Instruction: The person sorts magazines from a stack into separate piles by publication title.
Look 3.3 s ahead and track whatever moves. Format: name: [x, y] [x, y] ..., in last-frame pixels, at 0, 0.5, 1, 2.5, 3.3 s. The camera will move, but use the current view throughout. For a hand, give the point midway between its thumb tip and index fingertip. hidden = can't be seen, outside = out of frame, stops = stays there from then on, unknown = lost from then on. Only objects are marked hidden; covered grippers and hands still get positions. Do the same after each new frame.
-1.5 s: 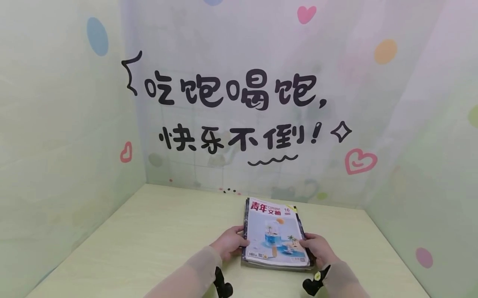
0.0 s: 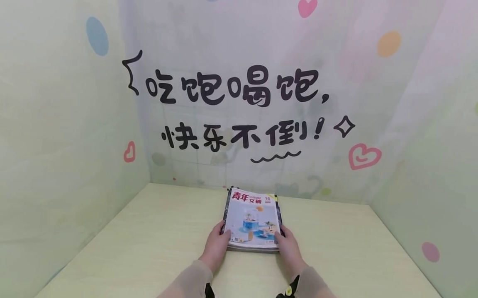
white magazine with red title: [253, 219] [253, 219] [254, 223] [255, 235] [224, 217]
left hand: [219, 224] [221, 230] [220, 236] [221, 245] [189, 230]
right hand: [272, 226] [270, 234] [273, 239] [277, 253] [242, 233]

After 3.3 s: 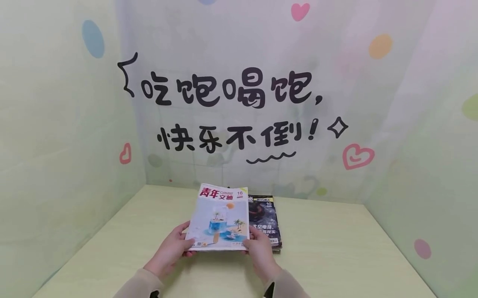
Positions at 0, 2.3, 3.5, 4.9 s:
white magazine with red title: [220, 218] [190, 214] stops
dark science magazine: [258, 219] [258, 219] [247, 217] [249, 223]
left hand: [185, 231] [161, 221] [213, 227] [213, 236]
right hand: [238, 233] [223, 228] [267, 230] [270, 239]

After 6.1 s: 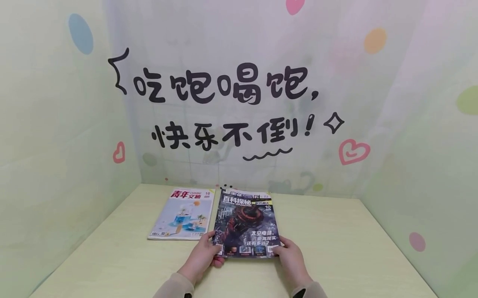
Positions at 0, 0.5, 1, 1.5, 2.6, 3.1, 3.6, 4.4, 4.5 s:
dark science magazine: [246, 225] [247, 225] [253, 220] [277, 216] [309, 221] stops
purple cartoon-cover magazine: [246, 193] [246, 193] [246, 193] [246, 193] [246, 193] [246, 193] [246, 193] [248, 218] [248, 217]
left hand: [210, 239] [211, 238] [217, 232] [243, 224] unknown
right hand: [268, 242] [270, 243] [276, 239] [301, 236] [335, 240] [339, 241] [321, 227] [273, 229] [271, 230]

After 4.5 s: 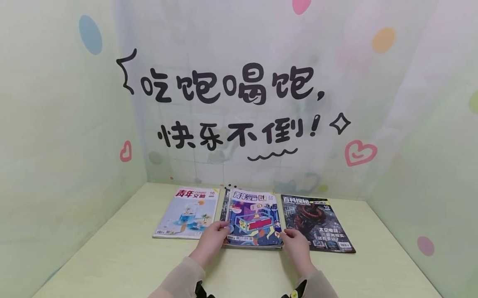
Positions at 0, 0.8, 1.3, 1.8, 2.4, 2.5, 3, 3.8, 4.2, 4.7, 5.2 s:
purple cartoon-cover magazine: [252, 218] [252, 218] [252, 218] [251, 219] [250, 222] [250, 222] [251, 225] [251, 226] [250, 225] [235, 219] [204, 216]
left hand: [222, 225] [218, 231] [219, 232] [220, 236] [218, 241] [219, 241] [218, 237] [218, 236] [217, 235] [202, 228] [170, 226]
right hand: [275, 231] [271, 235] [271, 236] [271, 237] [271, 242] [272, 242] [273, 241] [272, 243] [271, 242] [256, 235] [223, 229]

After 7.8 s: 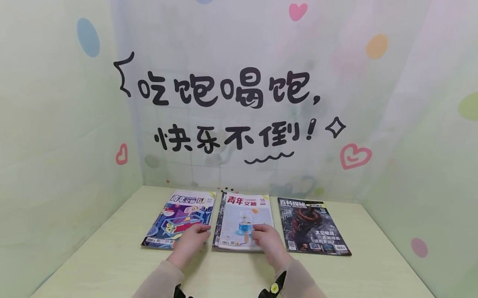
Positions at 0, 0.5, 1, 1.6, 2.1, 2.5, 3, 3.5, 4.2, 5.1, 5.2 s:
white magazine with red title: [246, 221] [247, 222] [248, 223] [249, 225] [249, 228] [250, 230] [252, 231] [249, 232] [247, 233] [223, 222] [214, 221]
left hand: [202, 229] [215, 232] [214, 236] [214, 240] [214, 242] [214, 247] [215, 248] [214, 244] [214, 244] [190, 233] [182, 232]
right hand: [244, 229] [264, 231] [265, 236] [266, 240] [268, 244] [271, 246] [269, 247] [268, 248] [268, 249] [243, 237] [235, 235]

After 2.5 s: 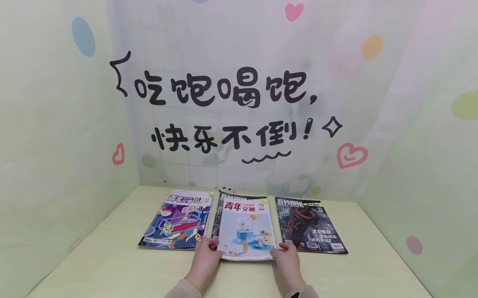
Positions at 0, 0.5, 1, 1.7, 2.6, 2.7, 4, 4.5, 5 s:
white magazine with red title: [246, 228] [246, 230] [246, 231] [245, 232] [222, 220] [214, 219] [180, 225] stops
left hand: [211, 246] [213, 247] [212, 244] [212, 244] [187, 233] [179, 232] [140, 236] [135, 238] [150, 233]
right hand: [268, 245] [267, 246] [266, 247] [265, 248] [241, 236] [232, 234] [191, 241] [185, 245] [198, 246]

